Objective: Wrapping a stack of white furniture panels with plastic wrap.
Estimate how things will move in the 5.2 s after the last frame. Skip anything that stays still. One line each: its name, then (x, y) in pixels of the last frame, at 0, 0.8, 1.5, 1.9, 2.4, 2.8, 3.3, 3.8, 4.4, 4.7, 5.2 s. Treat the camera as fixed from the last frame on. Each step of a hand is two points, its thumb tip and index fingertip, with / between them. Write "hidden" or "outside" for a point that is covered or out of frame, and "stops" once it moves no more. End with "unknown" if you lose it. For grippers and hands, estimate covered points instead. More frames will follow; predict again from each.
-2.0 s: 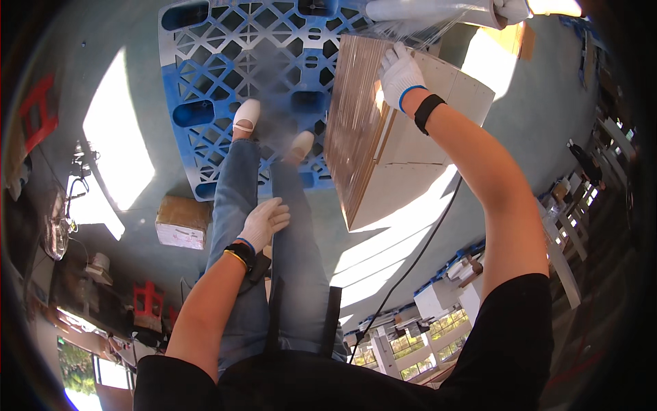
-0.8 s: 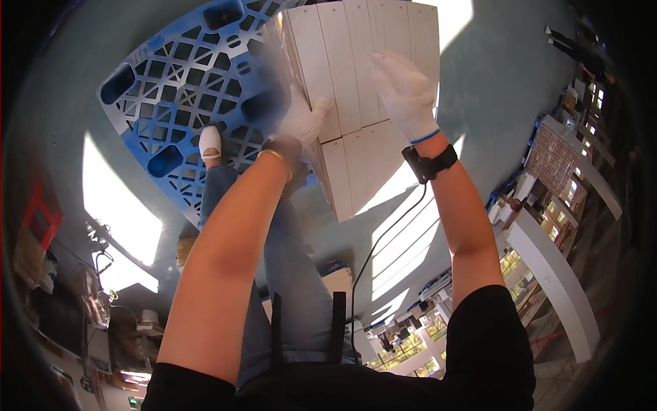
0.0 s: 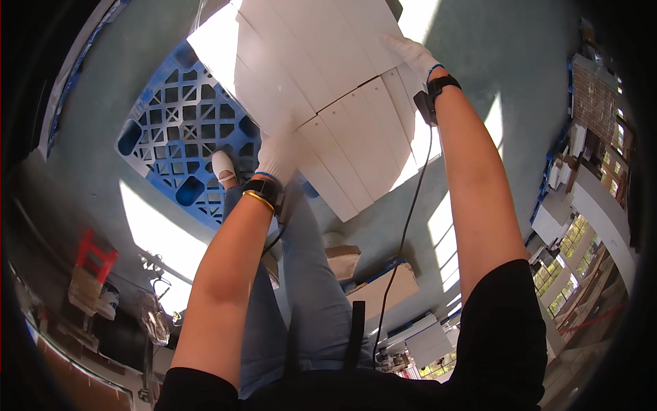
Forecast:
left hand: (297, 125)/(284, 116) (330, 168)/(323, 167) (335, 165)/(318, 158) (323, 161)/(304, 153) (309, 149)/(284, 142) (307, 177)/(299, 168) (338, 176)/(328, 170) (327, 174)/(315, 166) (339, 174)/(325, 169) (340, 175)/(322, 170) (335, 172)/(306, 169)
right hand: (383, 36)/(387, 39) (410, 97)/(400, 94) (423, 98)/(405, 90) (402, 90)/(398, 89) (405, 89)/(417, 75) (425, 133)/(428, 119) (416, 130)/(423, 120) (416, 128)/(422, 119) (417, 129)/(424, 120) (418, 128)/(424, 119) (425, 129)/(426, 118)

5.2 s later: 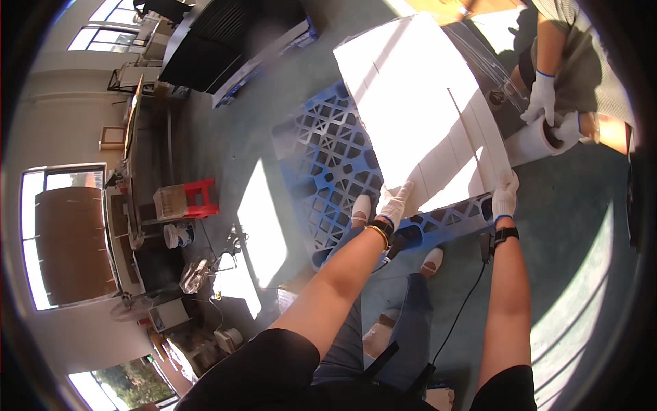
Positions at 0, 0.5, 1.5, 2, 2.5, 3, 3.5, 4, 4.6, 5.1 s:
roll of clear plastic wrap: (529, 144) (529, 144) (529, 193) (498, 220) (508, 218) (515, 226) (490, 243) (459, 243) (445, 247) (432, 247)
left hand: (407, 184)/(388, 184) (385, 184)/(373, 180) (403, 184)/(384, 184) (402, 185)/(388, 183) (414, 191)/(386, 176) (513, 261)/(517, 254) (489, 258)/(485, 245) (439, 269)/(432, 265) (436, 272)/(418, 271) (430, 275)/(416, 272)
right hand: (502, 171)/(508, 168) (483, 159)/(492, 158) (548, 214)/(546, 210) (515, 248)/(516, 225) (534, 233)/(533, 223) (531, 242)/(531, 240) (483, 242)/(493, 236) (474, 252)/(470, 254) (458, 249)/(463, 243) (457, 252)/(465, 245)

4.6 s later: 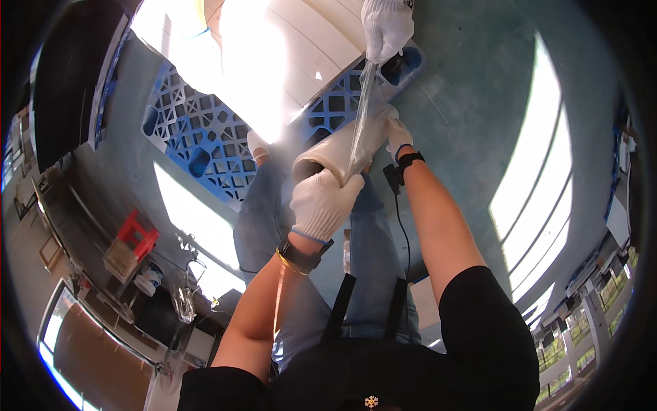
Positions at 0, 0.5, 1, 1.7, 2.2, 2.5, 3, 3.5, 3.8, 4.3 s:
roll of clear plastic wrap: (344, 147) (335, 168) (289, 237) (211, 165) (151, 139) (163, 144) (185, 168) (228, 173) (224, 199) (216, 216)
left hand: (356, 179)/(334, 186) (345, 189)/(328, 192) (275, 276)/(266, 256) (148, 212)/(141, 200) (165, 157)/(154, 157) (178, 149)/(171, 154) (184, 170)/(184, 175) (185, 210)/(195, 211) (180, 238)/(185, 238) (173, 266)/(180, 265)
right hand: (383, 130)/(386, 120) (385, 133)/(390, 121) (323, 183)/(323, 179) (274, 191)/(270, 185) (196, 135)/(183, 122) (205, 114)/(213, 109) (204, 105)/(217, 102) (205, 100)/(219, 95) (211, 99)/(224, 94) (213, 96)/(220, 84)

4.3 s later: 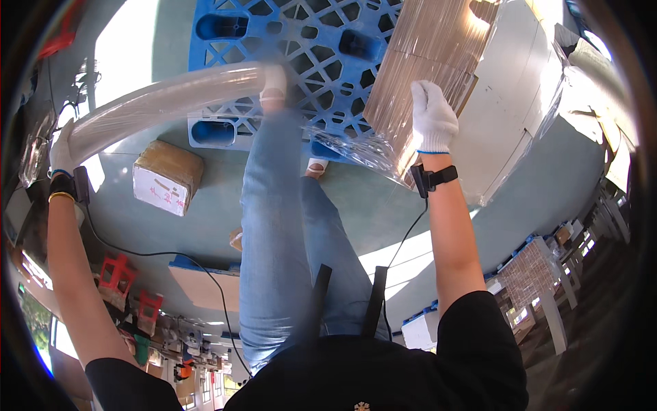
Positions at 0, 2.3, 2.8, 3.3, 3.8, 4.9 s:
roll of clear plastic wrap: (164, 101) (149, 139) (349, 199) (560, 167) (571, 124) (518, 61)
left hand: (65, 125)/(70, 128) (109, 160)/(108, 165) unknown
right hand: (413, 86)/(420, 84) (342, 177)/(341, 161) (427, 156)/(439, 137) (564, 215)/(565, 193) (570, 209)/(568, 186) (555, 144)/(546, 134)

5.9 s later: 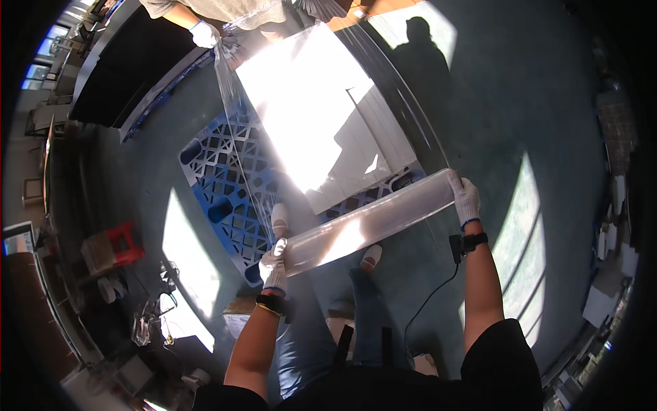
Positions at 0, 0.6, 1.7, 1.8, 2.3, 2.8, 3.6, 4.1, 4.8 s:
roll of clear plastic wrap: (370, 223) (363, 219) (350, 209) (350, 210) (349, 219) (341, 222) (313, 246) (314, 250) (308, 284)
left hand: (278, 240)/(284, 246) (295, 238)/(292, 243) (289, 231)/(286, 230) (288, 231)/(287, 231) (294, 246)/(294, 241) (292, 236)/(289, 231) (292, 248)/(288, 243) (307, 264)/(299, 260) (321, 296)/(314, 296)
right hand: (450, 171)/(452, 187) (420, 182)/(422, 191) (423, 201)/(418, 197) (428, 198)/(422, 196) (398, 177)/(403, 172) (388, 196)/(395, 192) (360, 243)/(365, 242) (327, 231)/(320, 225) (339, 222)/(337, 215)

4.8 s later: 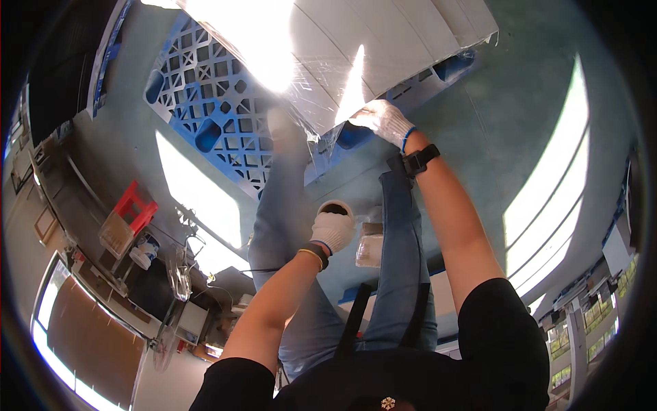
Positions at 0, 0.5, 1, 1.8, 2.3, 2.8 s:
roll of clear plastic wrap: (335, 212) (354, 199) (351, 252) (366, 189) (470, 152) (403, 207)
left hand: (354, 227)/(345, 225) (356, 231)/(349, 229) (369, 223)/(372, 209) (392, 190)/(389, 179) (485, 162)/(483, 143) (425, 219)/(424, 196)
right hand: (366, 121)/(360, 111) (487, 33)/(497, 29) (270, 187)/(268, 169) (347, 188)/(361, 185) outside (398, 217)/(404, 176)

